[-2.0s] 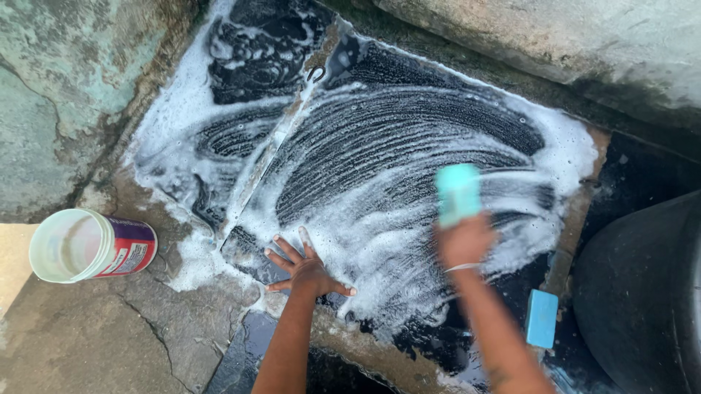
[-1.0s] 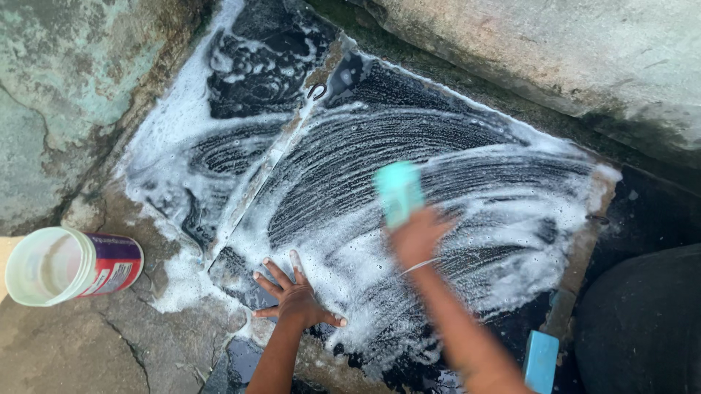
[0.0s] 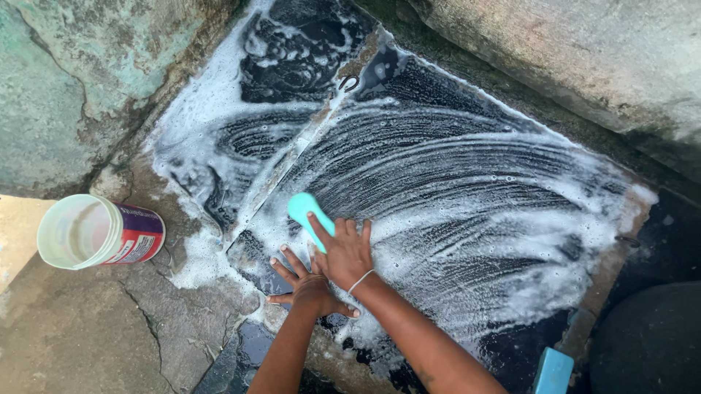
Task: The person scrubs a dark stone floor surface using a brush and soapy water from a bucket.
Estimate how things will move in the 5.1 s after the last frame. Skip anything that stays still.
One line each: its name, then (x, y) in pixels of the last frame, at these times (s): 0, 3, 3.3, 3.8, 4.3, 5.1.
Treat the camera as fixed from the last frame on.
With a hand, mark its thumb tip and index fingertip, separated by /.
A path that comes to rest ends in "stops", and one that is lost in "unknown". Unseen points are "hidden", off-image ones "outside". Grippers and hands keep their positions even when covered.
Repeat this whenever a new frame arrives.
turquoise scrub brush: (314, 222) (462, 305) (368, 293) (381, 319) (203, 278) (320, 310)
left hand: (360, 314)/(311, 247) (354, 334)/(302, 262) (338, 307)/(306, 277) (386, 343)/(382, 309) (213, 296)/(195, 272) (324, 327)/(323, 303)
right hand: (328, 243)/(333, 219) (475, 311)/(469, 302) (394, 303)/(432, 281) (424, 303)/(449, 286) stops

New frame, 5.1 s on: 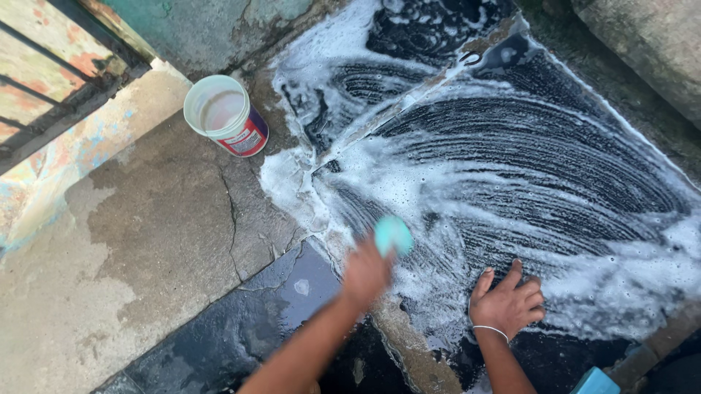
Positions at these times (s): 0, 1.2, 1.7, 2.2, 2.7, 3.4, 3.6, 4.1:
turquoise scrub brush: (386, 243) (327, 156) (471, 249) (378, 163) (388, 138) (464, 221) (391, 99) (487, 227)
left hand: (386, 256)/(389, 239) (340, 161)/(331, 141) (455, 260)/(478, 246) (379, 177)/(384, 163) (396, 146)/(379, 142) (468, 237)/(448, 209) (412, 112)/(397, 97) (487, 242)/(472, 221)
right hand: (491, 272)/(520, 263) (493, 274)/(523, 265) (486, 272)/(517, 261) (487, 273)/(520, 264) (483, 274)/(515, 262) (548, 293)/(568, 298) (537, 285)/(565, 295) (530, 288)/(559, 302)

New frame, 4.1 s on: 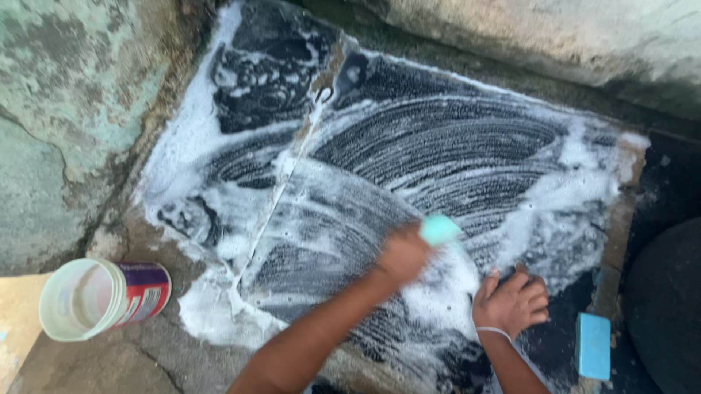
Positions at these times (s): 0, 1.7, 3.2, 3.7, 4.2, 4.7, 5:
turquoise scrub brush: (430, 235) (272, 155) (365, 150) (442, 297) (335, 179) (316, 149) (454, 255)
left hand: (438, 250)/(415, 236) (285, 165)/(267, 168) (380, 160)/(372, 147) (441, 318)/(457, 299) (344, 185)/(334, 163) (334, 158)/(334, 139) (450, 266)/(447, 247)
right hand: (494, 272)/(522, 270) (519, 224)/(546, 220) (520, 231)/(540, 221) (510, 230)/(542, 219) stops

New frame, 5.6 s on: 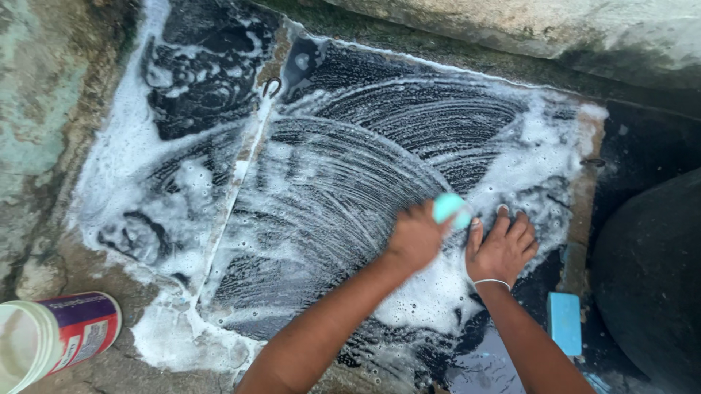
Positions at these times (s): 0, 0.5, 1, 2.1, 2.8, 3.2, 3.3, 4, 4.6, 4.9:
turquoise scrub brush: (440, 216) (316, 176) (203, 149) (347, 241) (340, 235) (268, 190) (363, 239) (404, 253) (418, 248) (265, 150)
left hand: (434, 214)/(419, 195) (321, 187)/(303, 182) (227, 153)/(201, 141) (346, 251)/(348, 233) (339, 253)/(319, 239) (276, 201)/(255, 197) (360, 256)/(351, 234) (408, 267)/(384, 251) (409, 251)/(417, 231) (282, 158)/(261, 136)

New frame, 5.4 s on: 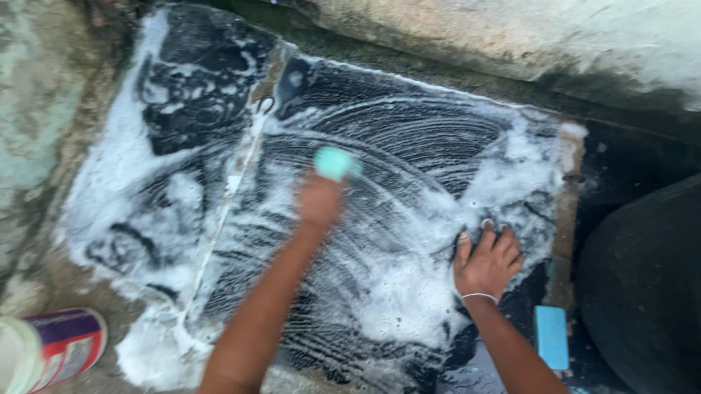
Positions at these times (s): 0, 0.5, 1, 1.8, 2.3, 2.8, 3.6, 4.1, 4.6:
turquoise scrub brush: (331, 173) (413, 221) (281, 144) (407, 221) (395, 247) (485, 217) (530, 179) (426, 207) (345, 274)
left hand: (344, 179)/(323, 185) (414, 232)/(411, 211) (296, 144)/(272, 154) outside/(338, 318) outside/(337, 322) outside/(335, 320) outside/(330, 316) (384, 384)/(327, 310) (381, 385)/(323, 314)
right hand: (465, 237)/(490, 223) (462, 238)/(489, 223) (464, 234)/(488, 220) (466, 238)/(489, 223) (400, 274)/(409, 238) (480, 250)/(501, 229) (500, 197)/(532, 177) (426, 245)/(452, 231) (361, 305)/(367, 273)

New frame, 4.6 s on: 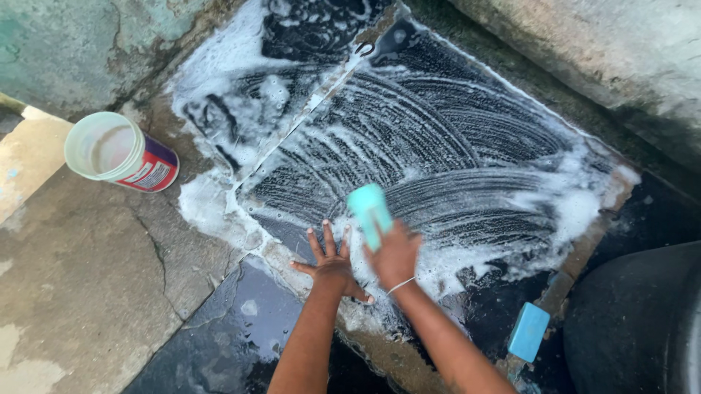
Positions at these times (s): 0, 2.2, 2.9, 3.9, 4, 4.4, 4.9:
turquoise scrub brush: (373, 217) (433, 202) (457, 180) (423, 171) (488, 146) (435, 221) (478, 145)
right hand: (378, 240)/(395, 217) (428, 228)/(457, 211) (445, 202)/(474, 194) (426, 184)/(431, 173) (473, 159)/(494, 147) (421, 247)/(444, 230) (452, 168)/(482, 144)

